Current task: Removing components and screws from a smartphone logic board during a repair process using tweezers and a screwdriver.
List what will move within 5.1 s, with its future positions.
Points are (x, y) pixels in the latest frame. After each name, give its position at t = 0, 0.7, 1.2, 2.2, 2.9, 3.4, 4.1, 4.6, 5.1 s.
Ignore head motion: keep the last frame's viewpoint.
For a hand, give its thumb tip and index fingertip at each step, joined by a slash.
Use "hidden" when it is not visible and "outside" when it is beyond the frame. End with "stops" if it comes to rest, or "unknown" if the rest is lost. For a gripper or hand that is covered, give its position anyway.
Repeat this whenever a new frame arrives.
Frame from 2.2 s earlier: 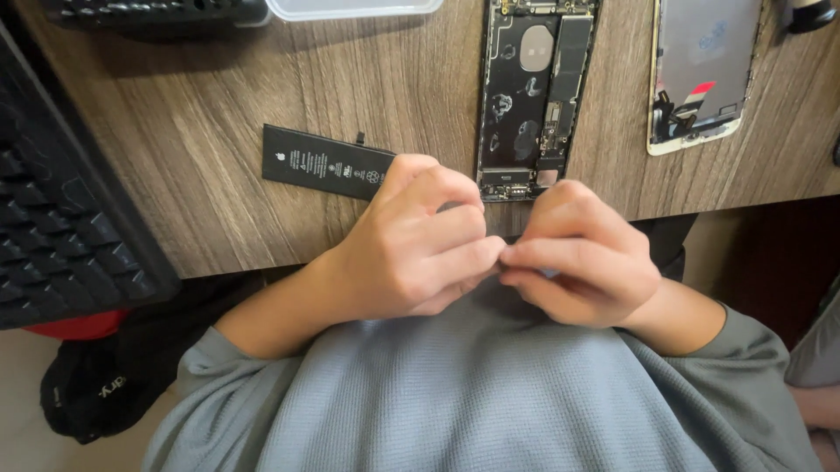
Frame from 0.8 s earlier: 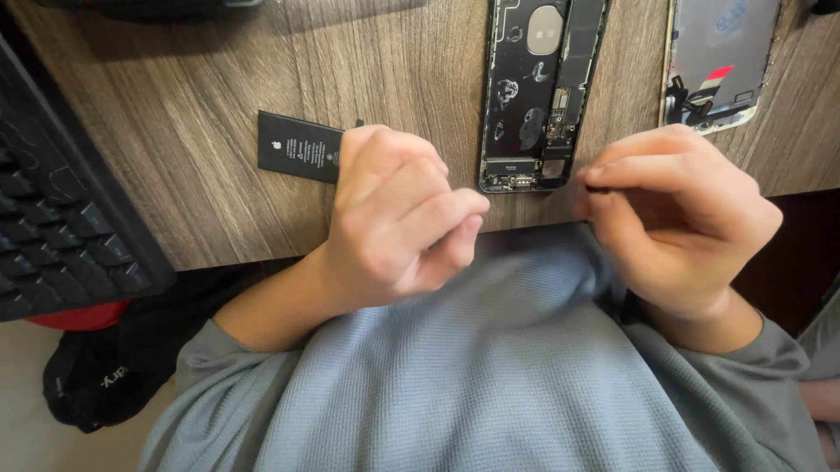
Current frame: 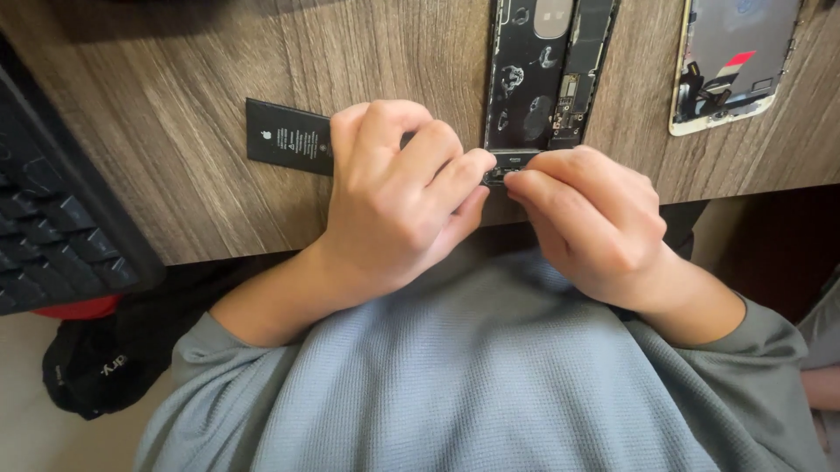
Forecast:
small black metal bracket: (496, 177) (500, 176) (499, 177) (499, 177) (495, 180) (495, 180) (506, 180) (506, 177) (514, 174)
left hand: (477, 160)/(475, 160) (475, 156)/(474, 162) (482, 150)/(476, 162) (482, 161)/(475, 163) (475, 152)/(470, 165) (481, 155)/(471, 166) (478, 151)/(472, 170) (489, 158)/(478, 172) (493, 166)/(493, 176)
right hand: (527, 180)/(518, 179) (523, 178)/(524, 165) (496, 175)/(522, 169) (541, 165)/(545, 169) (514, 164)/(506, 174) (511, 173)/(511, 174) (531, 185)/(523, 171) (541, 188)/(519, 179) (551, 192)/(527, 174)

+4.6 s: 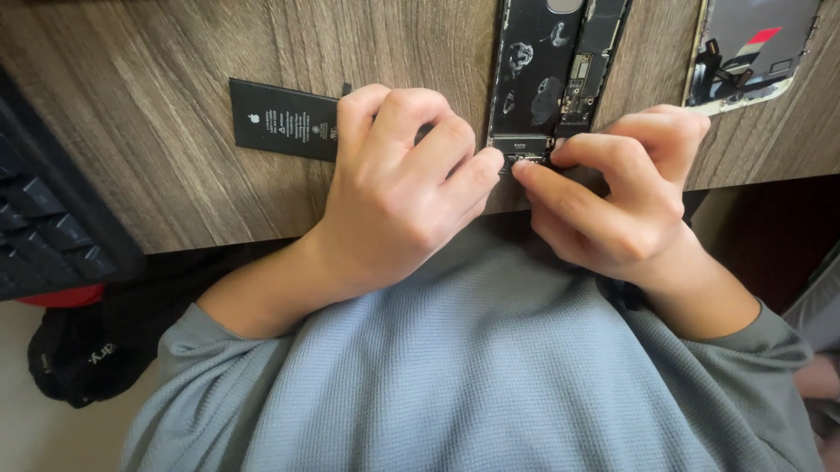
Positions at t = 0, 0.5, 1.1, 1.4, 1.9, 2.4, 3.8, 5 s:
small black metal bracket: (509, 163) (517, 159) (527, 156) stops
left hand: (493, 142)/(480, 157) (496, 151)/(495, 161) (509, 150)/(497, 163) (507, 148)/(496, 167) (507, 154)/(498, 177) (512, 149)/(498, 165) (503, 142)/(499, 155) (506, 160)/(508, 166)
right hand: (546, 175)/(522, 165) (556, 179)/(531, 159) (571, 166)/(550, 154) (571, 167)/(547, 155) (560, 177)/(546, 161) (555, 175)/(545, 161) (532, 169)/(539, 157) (551, 177)/(535, 162)

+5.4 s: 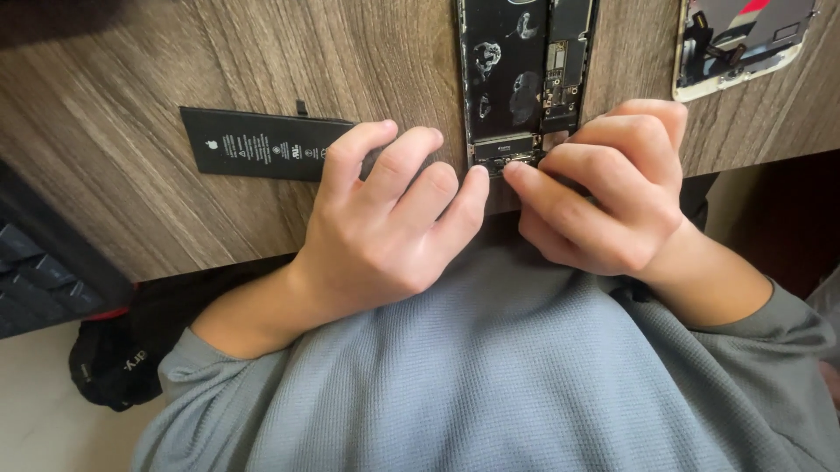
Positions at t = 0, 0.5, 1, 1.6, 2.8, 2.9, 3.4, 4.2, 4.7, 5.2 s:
small black metal bracket: (496, 168) (491, 169) (495, 173) (490, 173) (486, 181) (486, 181) (497, 213) (496, 214) (493, 223) (493, 223)
left hand: (469, 176)/(473, 179) (469, 178)/(469, 184) (466, 170)/(467, 188) (456, 165)/(465, 175) (452, 161)/(449, 181) (454, 164)/(450, 181) (488, 223)/(471, 193) (479, 216)/(472, 205) (476, 214)/(469, 204) (484, 222)/(462, 209)
right hand: (537, 183)/(515, 166) (528, 182)/(506, 167) (564, 175)/(553, 166) (513, 195)/(511, 163) (506, 181)/(517, 169) (510, 182)/(517, 168) (552, 222)/(526, 206) (517, 210)/(521, 193) (502, 235)/(503, 205) (506, 231)/(506, 198)

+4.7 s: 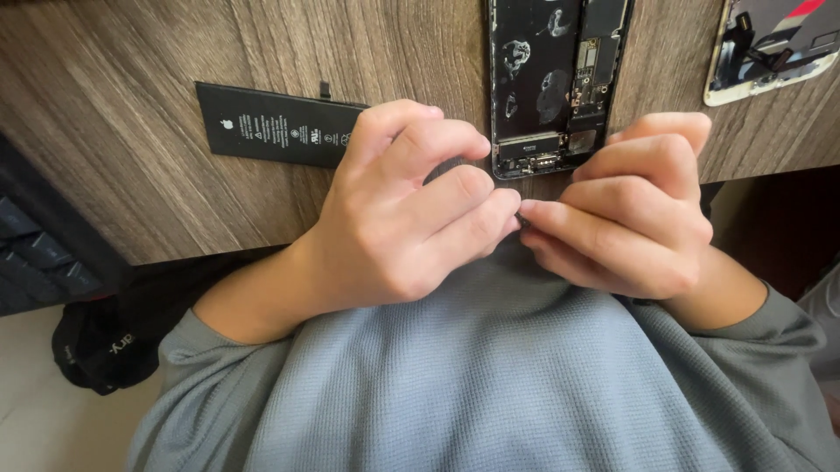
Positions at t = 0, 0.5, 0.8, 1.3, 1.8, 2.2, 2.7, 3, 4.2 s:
small black metal bracket: (521, 218) (521, 217) (520, 217) (512, 228) (511, 232) (514, 230) (518, 220) (519, 219) hidden
left hand: (511, 206)/(499, 196) (518, 215)/(490, 201) (519, 219)/(489, 202) (526, 223)/(487, 216) (524, 226)/(482, 219) (514, 212)/(485, 214) (512, 209)/(491, 209) (511, 208)/(493, 206) (509, 191)/(478, 210)

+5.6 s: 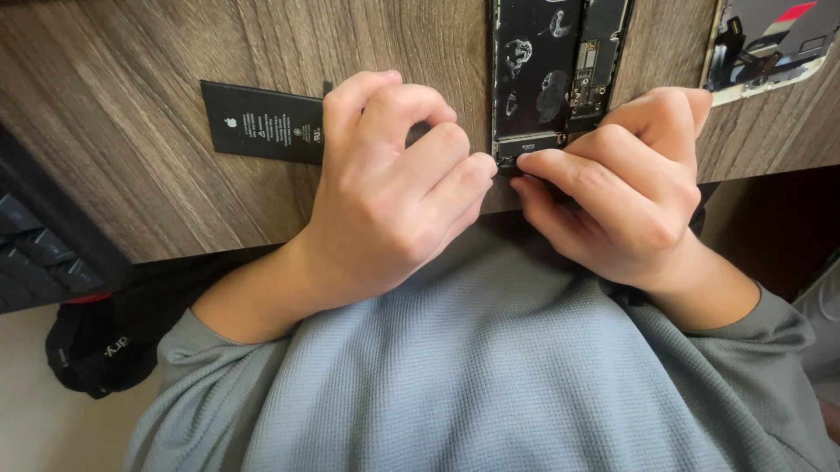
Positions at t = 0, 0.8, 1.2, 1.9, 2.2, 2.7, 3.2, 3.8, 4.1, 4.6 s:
small black metal bracket: (507, 165) (519, 201) (508, 229) (507, 249) (508, 252) (506, 250) (512, 252) (517, 227) (522, 223) (516, 167)
left hand: (477, 147)/(470, 166) (504, 184)/(484, 188) (501, 219)/(487, 218) (499, 234)/(484, 220) (502, 232)/(477, 220) (494, 223)/(493, 233) (501, 251)/(491, 229) (502, 224)/(501, 211) (505, 219)/(501, 207) (468, 150)/(472, 158)
right hand: (520, 168)/(530, 156) (537, 199)/(546, 172) (522, 212)/(518, 202) (521, 236)/(515, 223) (516, 246)/(520, 227) (517, 237)/(519, 223) (516, 245)/(517, 238) (529, 212)/(534, 202) (527, 211)/(540, 194) (538, 163)/(543, 160)

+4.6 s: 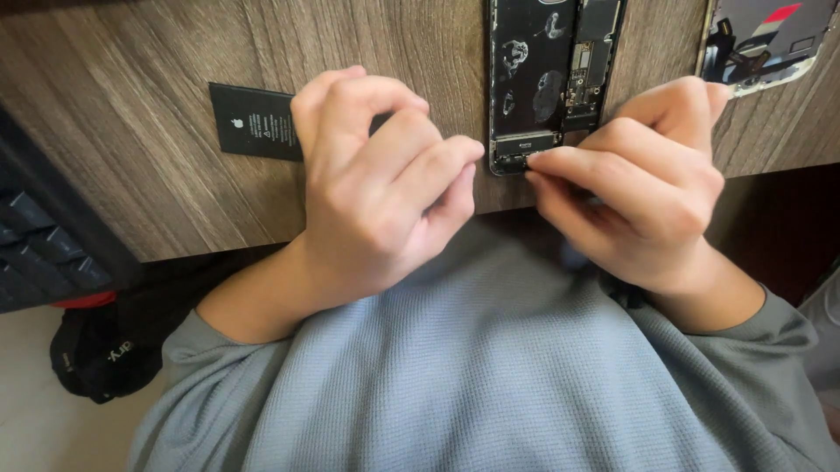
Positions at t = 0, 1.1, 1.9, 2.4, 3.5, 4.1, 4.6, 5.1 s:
small black metal bracket: (512, 164) (512, 163) (512, 164) (514, 160) (522, 136) (522, 136) hidden hidden
left hand: (465, 147)/(470, 155) (501, 161)/(492, 180) (502, 161)/(488, 181) (502, 161)/(495, 176) (489, 129)/(489, 169) (479, 136)/(476, 169) (482, 136)/(482, 167) (488, 136)/(486, 165)
right hand: (534, 161)/(539, 158) (527, 176)/(528, 161) (535, 194)/(530, 172) (532, 182)/(526, 169) outside unknown

